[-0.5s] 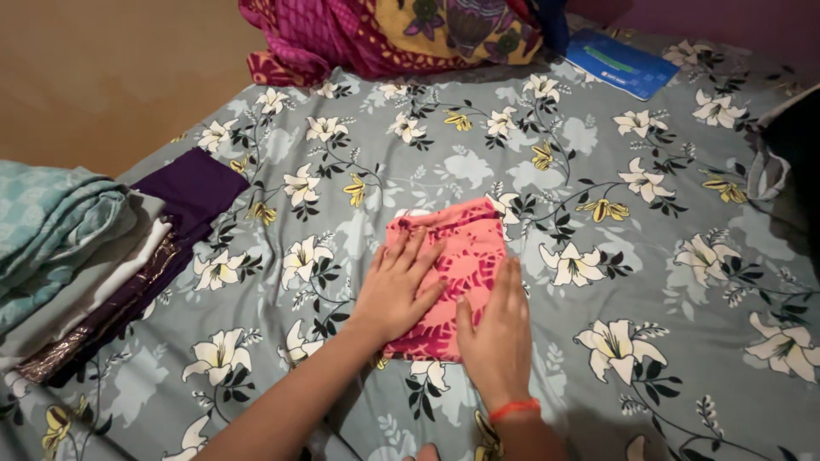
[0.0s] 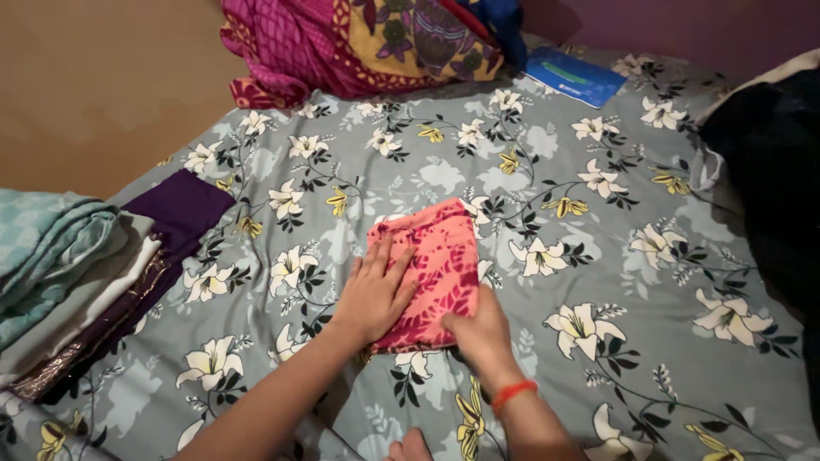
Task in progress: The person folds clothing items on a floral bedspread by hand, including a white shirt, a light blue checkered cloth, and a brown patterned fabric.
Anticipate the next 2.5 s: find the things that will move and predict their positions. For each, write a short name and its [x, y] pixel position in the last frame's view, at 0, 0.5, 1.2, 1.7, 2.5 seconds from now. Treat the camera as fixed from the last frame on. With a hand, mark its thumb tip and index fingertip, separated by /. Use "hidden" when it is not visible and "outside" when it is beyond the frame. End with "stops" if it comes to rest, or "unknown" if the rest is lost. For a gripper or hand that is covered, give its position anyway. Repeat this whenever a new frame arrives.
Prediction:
folded pink patterned cloth: [427, 277] [476, 266] [480, 265] [446, 281] [251, 160]
left hand: [414, 283]/[409, 248] [426, 293]/[428, 252] [431, 243]/[411, 219] [388, 265]/[385, 264] [195, 137]/[199, 126]
right hand: [444, 314]/[455, 291] [570, 274]/[561, 273] [512, 266]/[503, 258] [486, 285]/[486, 268] [282, 155]/[281, 157]

